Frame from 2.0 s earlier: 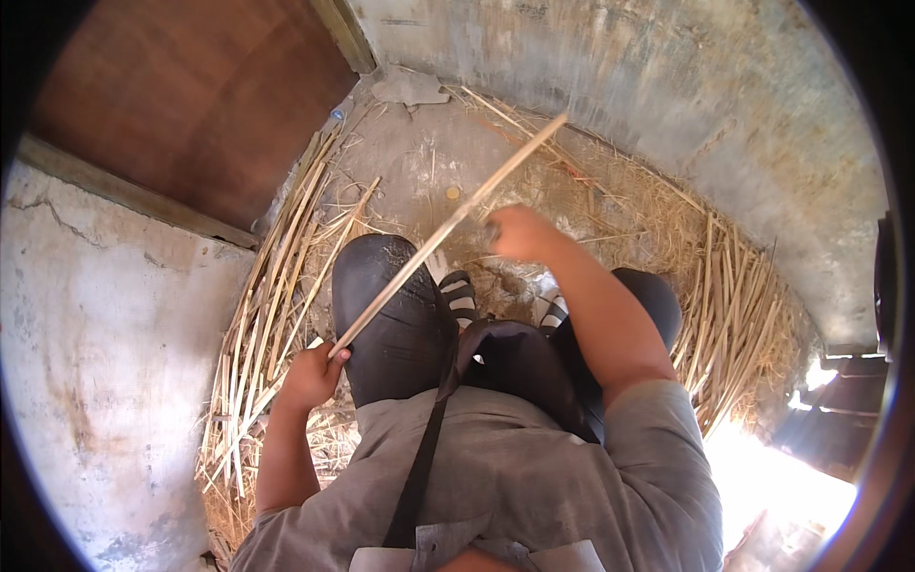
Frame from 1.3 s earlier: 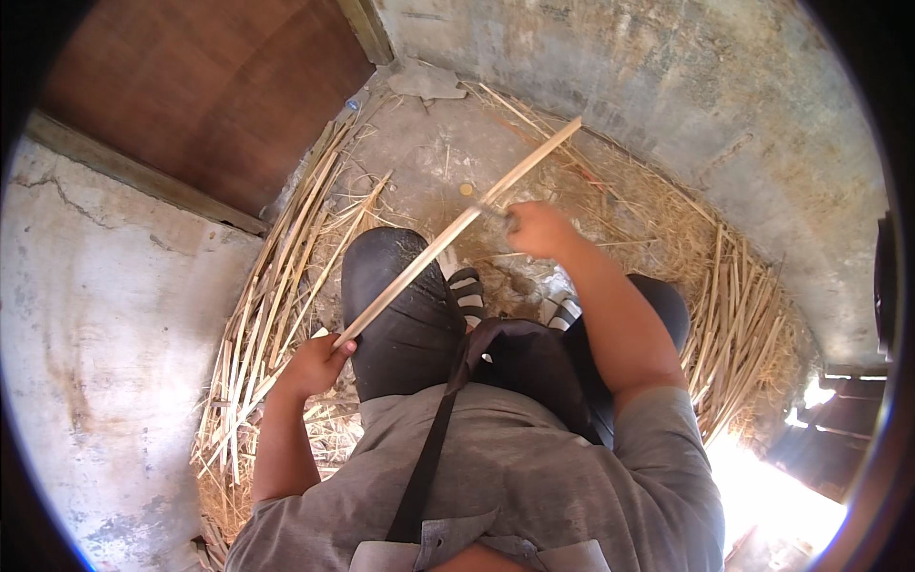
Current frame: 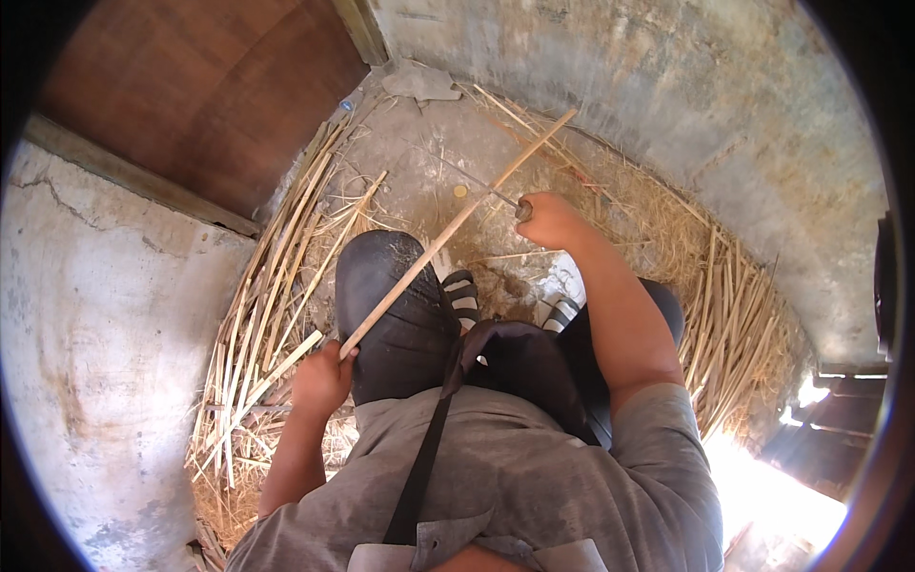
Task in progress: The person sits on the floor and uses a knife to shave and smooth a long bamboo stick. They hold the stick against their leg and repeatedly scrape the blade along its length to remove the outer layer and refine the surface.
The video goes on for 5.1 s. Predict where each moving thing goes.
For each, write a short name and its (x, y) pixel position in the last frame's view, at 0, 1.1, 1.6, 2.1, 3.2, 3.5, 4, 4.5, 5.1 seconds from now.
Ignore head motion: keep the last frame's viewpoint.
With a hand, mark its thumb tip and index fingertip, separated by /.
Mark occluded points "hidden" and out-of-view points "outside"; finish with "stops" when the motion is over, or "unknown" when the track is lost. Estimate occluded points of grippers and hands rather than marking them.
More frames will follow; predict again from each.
long bamboo strip: (448, 233) (444, 231) (447, 233) (450, 234) (444, 228) (446, 222) (447, 226) (451, 224) (440, 253)
long-bladed knife: (476, 182) (425, 248) (425, 248) (410, 284) (402, 277) (406, 256) (397, 269) (400, 267) (463, 220)
left hand: (354, 353)/(338, 360) (351, 349)/(336, 360) (352, 347)/(336, 355) (351, 344)/(335, 351) (363, 340)/(348, 352) (361, 339)/(346, 349) (358, 335)/(344, 350) (357, 333)/(346, 344) (340, 377)/(329, 394)
right hand: (525, 228)/(517, 214) (500, 261)/(497, 243) (498, 265)/(495, 248) (484, 284)/(479, 271) (479, 270)/(473, 258) (480, 270)/(475, 257) (480, 269)/(473, 253) (481, 267)/(475, 255) (514, 244)/(521, 224)

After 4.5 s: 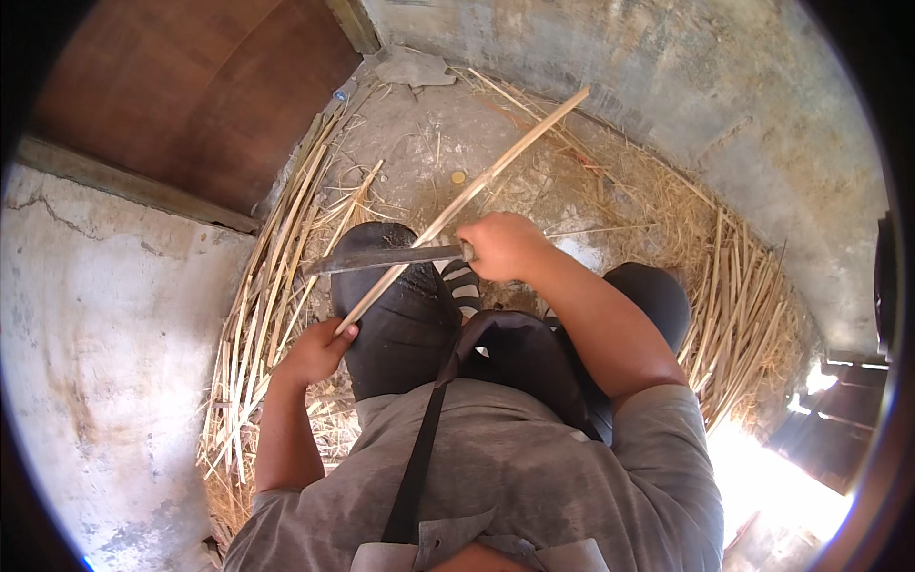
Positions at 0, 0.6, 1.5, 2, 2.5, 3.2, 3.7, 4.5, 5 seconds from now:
long bamboo strip: (450, 212) (440, 242) (442, 235) (437, 241) (439, 237) (436, 236) (437, 238) (443, 245) (445, 244)
long-bladed knife: (399, 257) (462, 207) (477, 192) (504, 169) (507, 165) (459, 201) (458, 199) (486, 172) (503, 174)
left hand: (356, 327)/(346, 338) (340, 371)/(331, 388) (341, 364)/(333, 388) (341, 363)/(330, 391) (343, 365)/(332, 389) (342, 367)/(333, 393) (345, 369)/(336, 382) (344, 367)/(332, 378) (344, 364)/(332, 375)
right hand: (482, 256)/(476, 244) (516, 232)/(523, 211) (518, 223)/(519, 203) (531, 212)/(528, 198) (528, 206)/(523, 190) (506, 233)/(499, 216) (509, 229)/(506, 217) (520, 217)/(519, 198) (525, 215)/(521, 197)

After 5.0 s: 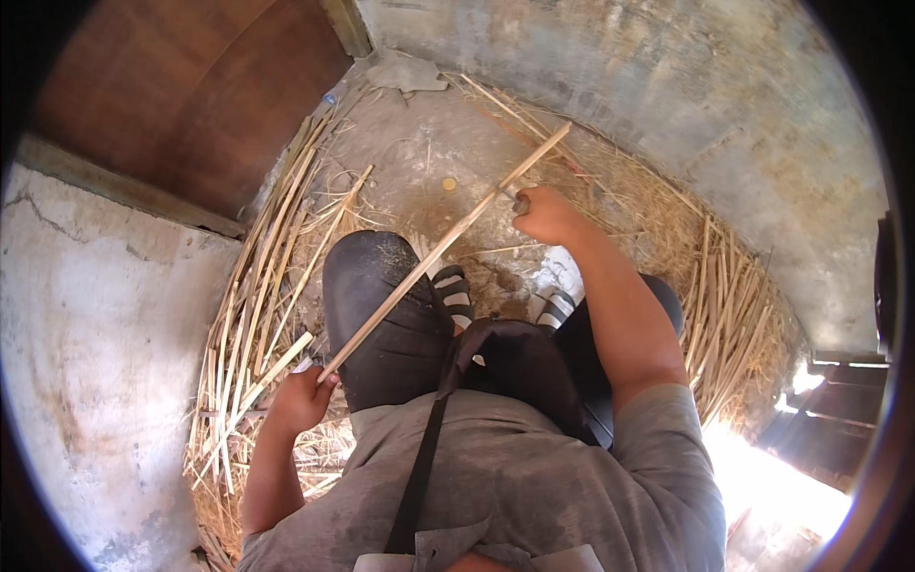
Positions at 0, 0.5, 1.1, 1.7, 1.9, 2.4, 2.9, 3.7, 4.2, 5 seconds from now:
long bamboo strip: (436, 253) (435, 246) (432, 238) (424, 234) (424, 237) (426, 239) (430, 242) (352, 264) (457, 92) (610, 64)
long-bladed knife: (495, 183) (514, 162) (482, 168) (415, 235) (464, 188) (476, 183) (438, 191) (404, 235) (499, 76) (742, 98)
left hand: (336, 376)/(324, 387) (338, 373)/(326, 387) (334, 369)/(321, 390) (338, 370)/(328, 394) (340, 367)/(328, 388) (334, 371)/(322, 394) (333, 373)/(321, 387) (211, 295)/(207, 288) (349, 227)/(306, 174) (510, 172)/(488, 176)
right hand: (517, 224)/(513, 206) (530, 208)/(531, 190) (522, 216)/(519, 204) (488, 256)/(480, 241) (506, 228)/(500, 213) (517, 221)/(512, 207) (509, 229)/(510, 214) (477, 260)/(472, 233) (501, 174)/(512, 157) (653, 124)/(659, 133)

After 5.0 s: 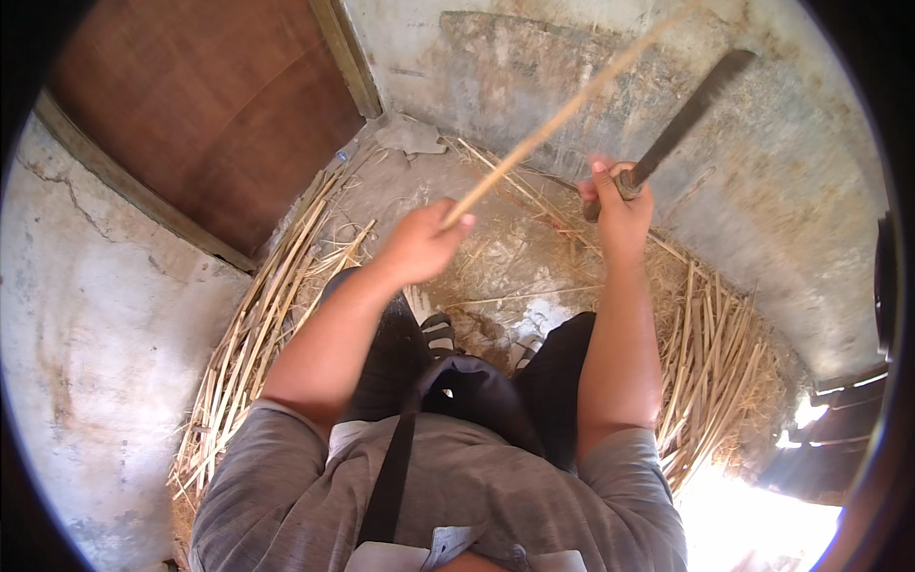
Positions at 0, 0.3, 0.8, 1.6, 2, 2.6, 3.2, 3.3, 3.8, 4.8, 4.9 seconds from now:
long bamboo strip: (555, 122) (408, 194) (405, 282) (407, 290) (405, 294) (406, 294) (410, 291) (413, 287) (404, 279) stops
long-bladed knife: (676, 129) (480, 195) (422, 259) (455, 238) (454, 243) (450, 243) (397, 287) (435, 265) (436, 243) (480, 218) (459, 244)
left hand: (468, 219)/(455, 224) (322, 310)/(308, 328) (329, 389)/(311, 403) (327, 392)/(306, 403) (326, 392)/(303, 401) (324, 391)/(302, 401) (327, 391)/(306, 402) (329, 389)/(309, 400) (327, 386)/(312, 400) stops
right hand: (594, 169)/(603, 177) (492, 241)/(504, 220) (463, 291)/(466, 278) (481, 282)/(478, 270) (481, 288)/(481, 271) (473, 282)/(481, 262) (459, 300)/(466, 281) (473, 290)/(478, 273) (474, 281)/(474, 267) (500, 261)/(500, 245) (487, 277)/(485, 260)

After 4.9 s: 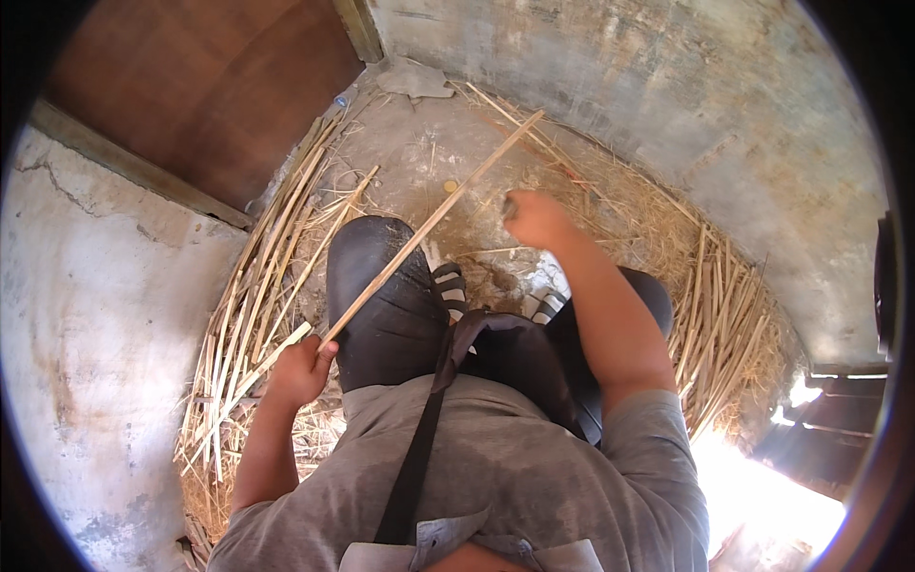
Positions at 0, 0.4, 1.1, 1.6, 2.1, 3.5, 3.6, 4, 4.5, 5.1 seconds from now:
long-bladed knife: (479, 190) (490, 176) (459, 209) (473, 194) (468, 195) (466, 197) (494, 165) (479, 186) (465, 205) (482, 170)

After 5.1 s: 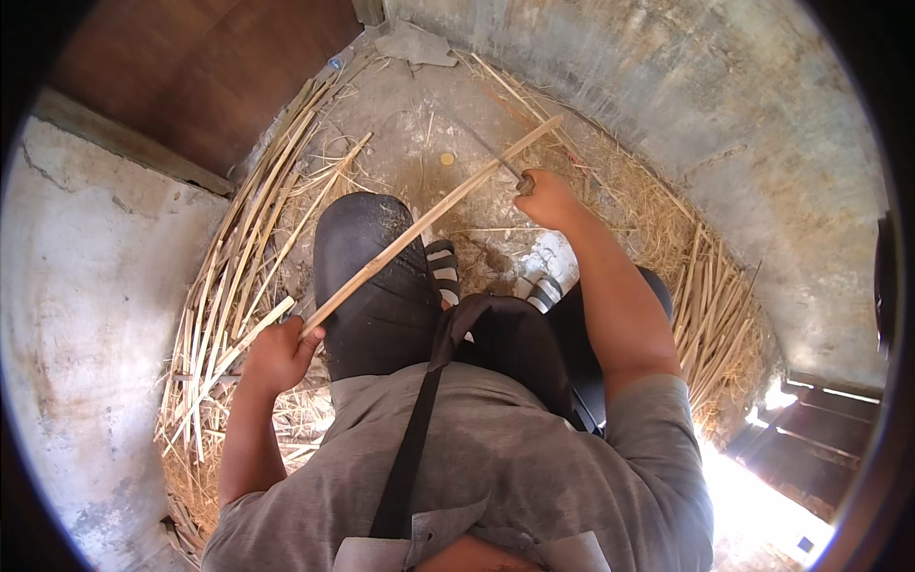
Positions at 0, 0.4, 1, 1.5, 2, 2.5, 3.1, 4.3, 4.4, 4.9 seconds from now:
long-bladed knife: (486, 147) (503, 144) (523, 144) (422, 200) (406, 225) (439, 203) (488, 145) (437, 178) (413, 201) (406, 217)
left hand: (323, 329)/(299, 344) (323, 332)/(296, 341) (318, 332)/(296, 341) (310, 345)/(297, 356) (311, 340)/(294, 351) (312, 333)/(297, 348) (308, 331)/(291, 343) (320, 331)/(305, 351) stops
right hand: (517, 201)/(520, 190) (526, 200)/(526, 188) (533, 183)/(543, 168) (490, 230)/(498, 212) (483, 234)/(483, 216) (484, 234)/(482, 212) (523, 200)/(525, 187) (484, 221)/(488, 201) (479, 230)/(482, 207) (484, 229)/(484, 210)

